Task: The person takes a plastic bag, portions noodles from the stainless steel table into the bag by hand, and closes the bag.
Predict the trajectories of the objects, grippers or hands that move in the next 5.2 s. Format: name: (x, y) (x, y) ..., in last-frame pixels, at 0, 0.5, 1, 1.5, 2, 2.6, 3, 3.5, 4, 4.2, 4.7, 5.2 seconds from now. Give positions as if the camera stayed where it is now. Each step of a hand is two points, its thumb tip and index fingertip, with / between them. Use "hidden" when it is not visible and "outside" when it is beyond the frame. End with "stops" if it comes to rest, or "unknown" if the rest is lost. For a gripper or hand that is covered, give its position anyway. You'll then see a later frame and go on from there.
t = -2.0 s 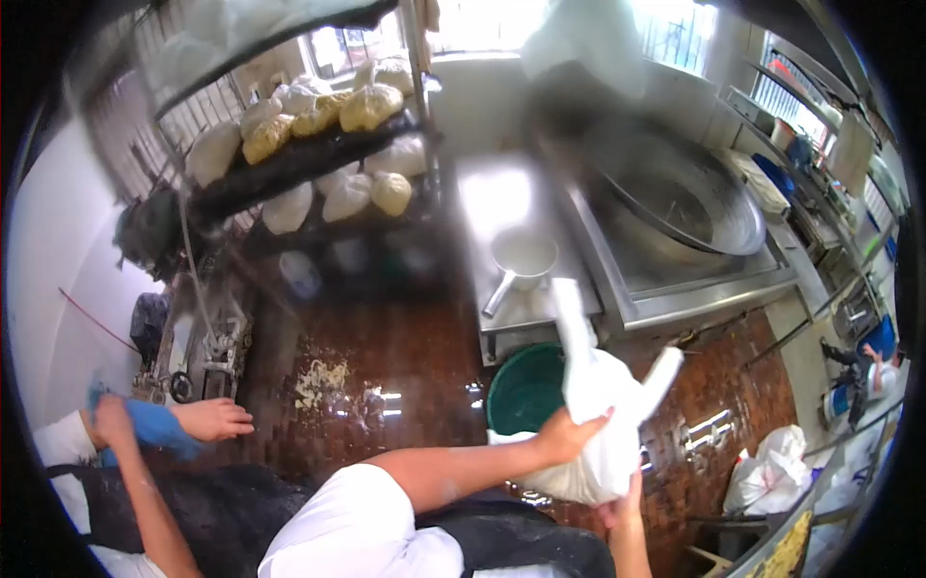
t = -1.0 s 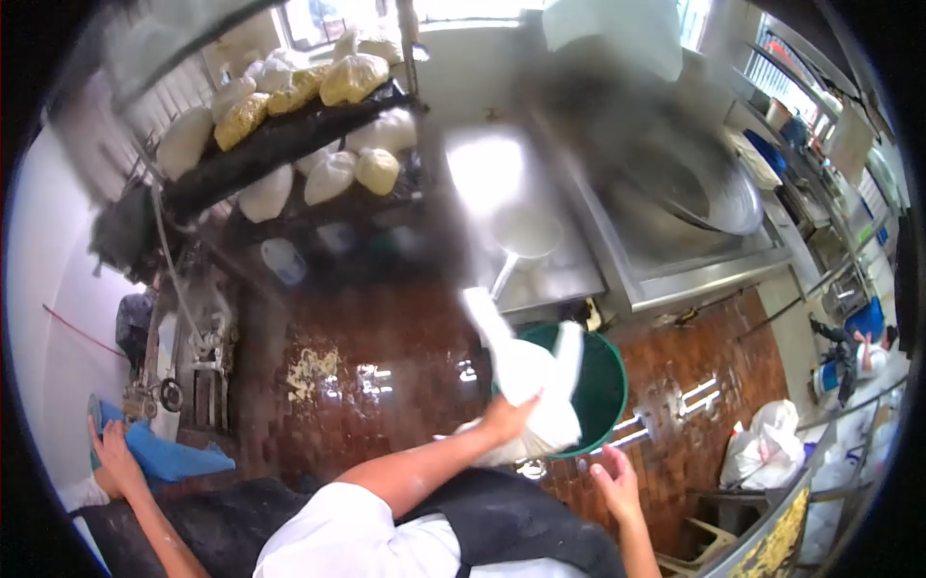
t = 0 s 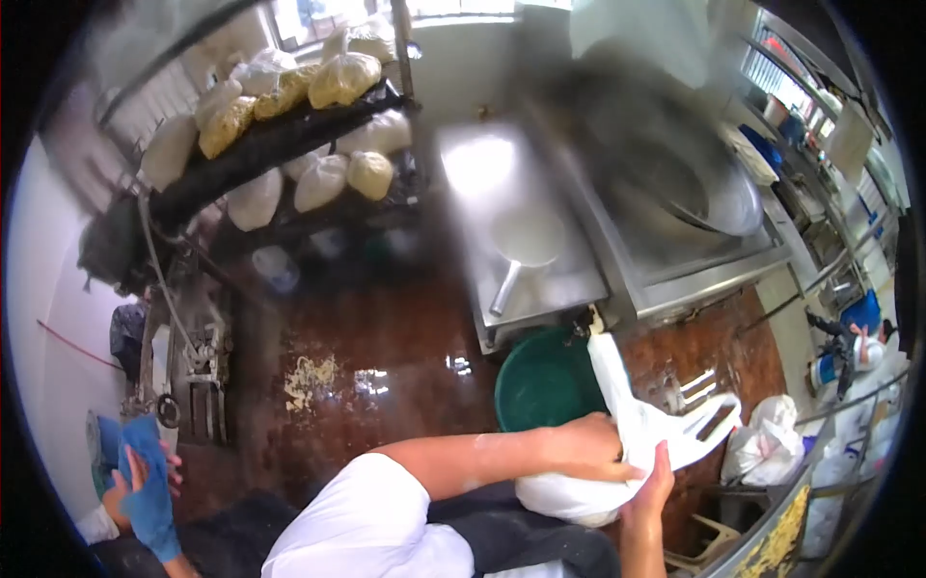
filled white plastic bag: (608, 470) (567, 433) (585, 421) (381, 289) (265, 179) (286, 180) (286, 180) hidden hidden hidden hidden hidden
left hand: (641, 471)/(655, 435) (581, 495)/(602, 448) (615, 444)/(624, 412) (368, 270)/(382, 270) (270, 156)/(266, 163) (358, 254)/(345, 245) (420, 314)/(417, 304) (497, 429)/(503, 415) (613, 461)/(619, 452) (622, 482)/(627, 470) (654, 516)/(649, 512) (672, 540)/(668, 537)
right hand: (666, 440)/(649, 426) (601, 434)/(595, 417) (601, 426)/(597, 404) (618, 334)/(613, 340) (492, 338)/(500, 341) (475, 369)/(486, 377) (489, 434)/(498, 437) (547, 510)/(550, 511) (624, 577)/(621, 576) outside unknown

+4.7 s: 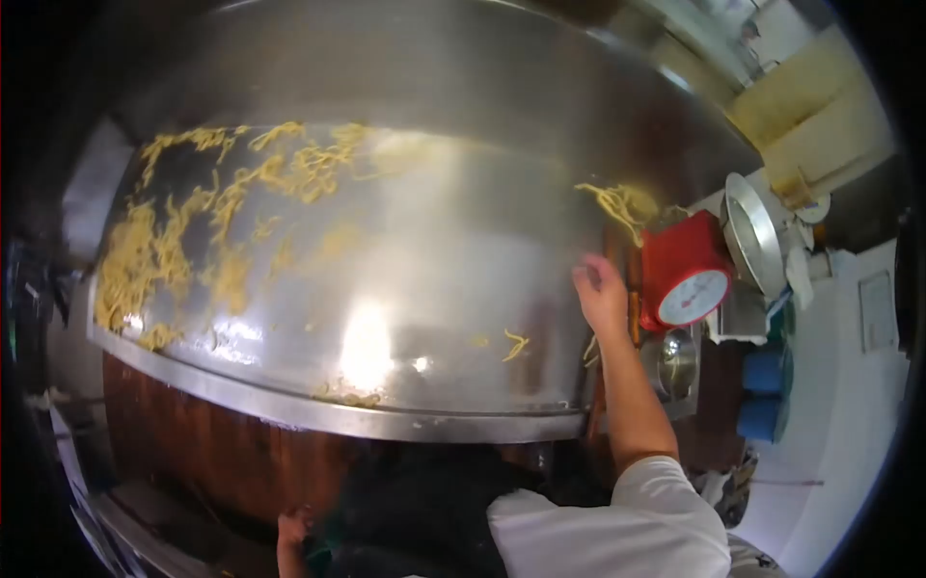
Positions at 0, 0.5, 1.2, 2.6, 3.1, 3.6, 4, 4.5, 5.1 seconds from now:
pair of long wooden sticks: (615, 318) (615, 328) (522, 346) (503, 326) (503, 326) (503, 326) (503, 326) (515, 321) (573, 350)
small clump of yellow noodles: (622, 204) (622, 204) (622, 204) hidden (498, 228) (484, 215) (492, 189) (507, 201) (507, 201)
left hand: (303, 506)/(307, 507) (272, 427)/(275, 427) (265, 434)/(272, 436) unknown
right hand: (578, 270)/(587, 259) (608, 336)/(647, 331) (542, 367)/(584, 349) unknown

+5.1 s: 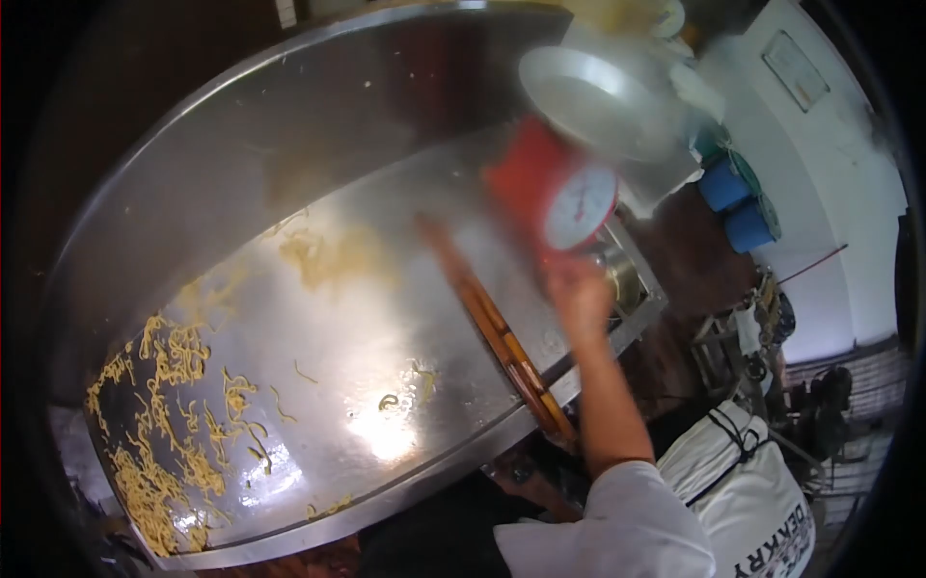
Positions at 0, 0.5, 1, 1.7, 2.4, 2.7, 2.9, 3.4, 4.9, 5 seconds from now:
small clump of yellow noodles: (333, 256) (333, 256) (333, 256) (333, 256) (333, 256) (312, 270) (279, 315) (298, 294) stops
left hand: (332, 545)/(340, 547) (332, 545)/(334, 542) (320, 544)/(335, 546) (341, 555)/(335, 544) (324, 539)/(324, 535) outside outside outside unknown
right hand: (558, 269)/(561, 265) (613, 275)/(616, 272) (612, 278)/(620, 282) (600, 277)/(610, 285) (410, 277)/(401, 261) (306, 263)/(304, 259) (254, 312)/(250, 277) (216, 567)/(197, 555) unknown

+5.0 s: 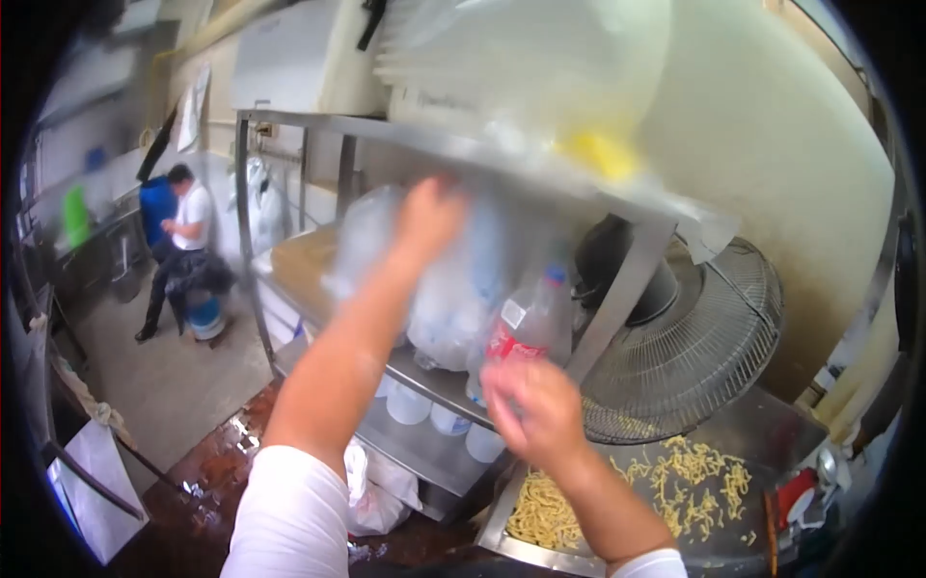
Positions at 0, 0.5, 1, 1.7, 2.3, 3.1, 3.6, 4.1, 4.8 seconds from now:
clear plastic bag: hidden (462, 230) (478, 225) (483, 231) (464, 495) (718, 521) (738, 500) (676, 509) outside
left hand: (467, 196)/(445, 176) (463, 310)/(418, 265) (469, 307)/(422, 264) (466, 307)/(424, 269) (432, 429)/(450, 383) (624, 259)/(615, 253) (639, 307)/(635, 292) (640, 540)/(625, 514) outside
right hand: (494, 388)/(495, 377) (473, 205)/(482, 196) (505, 186)/(506, 180) (578, 193)/(568, 192) (586, 442)/(555, 472) (768, 489)/(756, 499) (763, 479)/(757, 485) (732, 457)/(732, 459) (619, 548)/(601, 561)

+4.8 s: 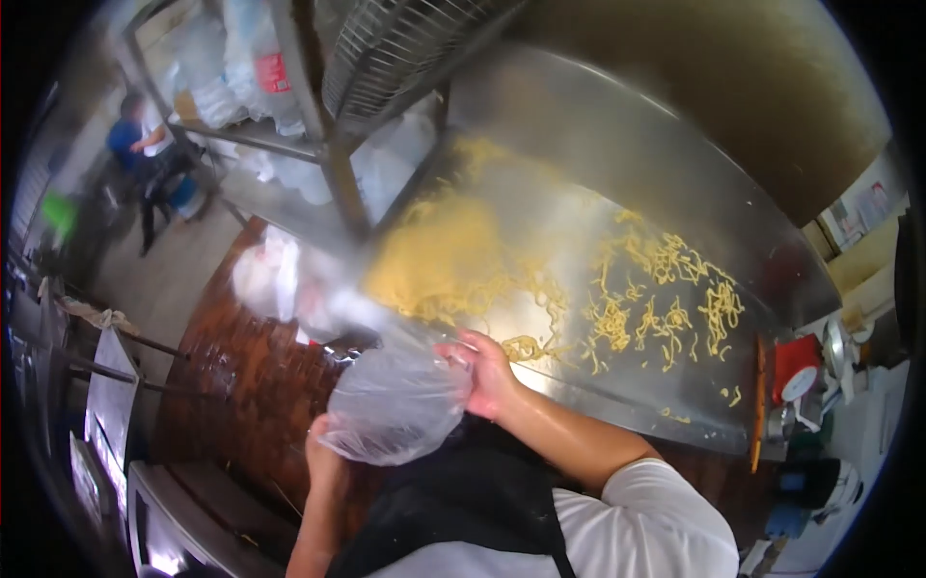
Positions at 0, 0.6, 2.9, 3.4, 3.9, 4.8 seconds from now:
clear plastic bag: (398, 402) (345, 453) hidden (339, 452) (345, 450) (355, 447)
pile of yellow noodles: (441, 260) (452, 241) hidden (604, 257) (609, 267) (616, 281)
left hand: (348, 420)/(347, 415) (327, 461)/(325, 456) unknown
right hand: (465, 327)/(443, 343) (394, 297)/(389, 287) unknown

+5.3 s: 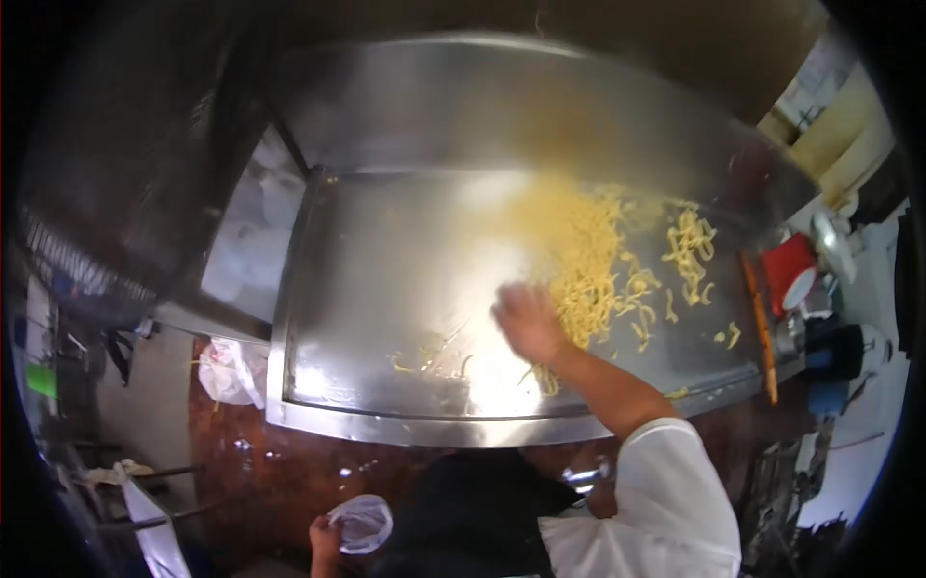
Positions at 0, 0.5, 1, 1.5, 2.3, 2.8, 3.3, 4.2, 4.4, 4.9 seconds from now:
clear plastic bag: (360, 523) (376, 534) (420, 521) (466, 527) (428, 363) (427, 162) (570, 265) (531, 311) (555, 310) (546, 329)
pile of yellow noodles: (579, 267) (569, 268) (569, 268) (569, 268) (551, 283) (583, 300) (584, 266) (540, 286) (527, 272) (564, 276)
left hand: (339, 523)/(337, 520) (356, 522)/(352, 523) (404, 515)/(397, 519) (429, 523)/(424, 528) (358, 341)/(339, 327) (311, 136)/(331, 136) (611, 295)/(604, 275) (467, 264)/(477, 263) (515, 271)/(514, 286) (493, 286)/(505, 283)
right hand: (505, 333)/(498, 311) (595, 380)/(616, 357) (731, 319)/(738, 330) (696, 237)/(700, 233) (578, 313)/(573, 297) (612, 295)/(602, 276) (578, 232)/(552, 231) (569, 372)/(567, 317) (538, 326)/(528, 307) (581, 284)/(568, 267)

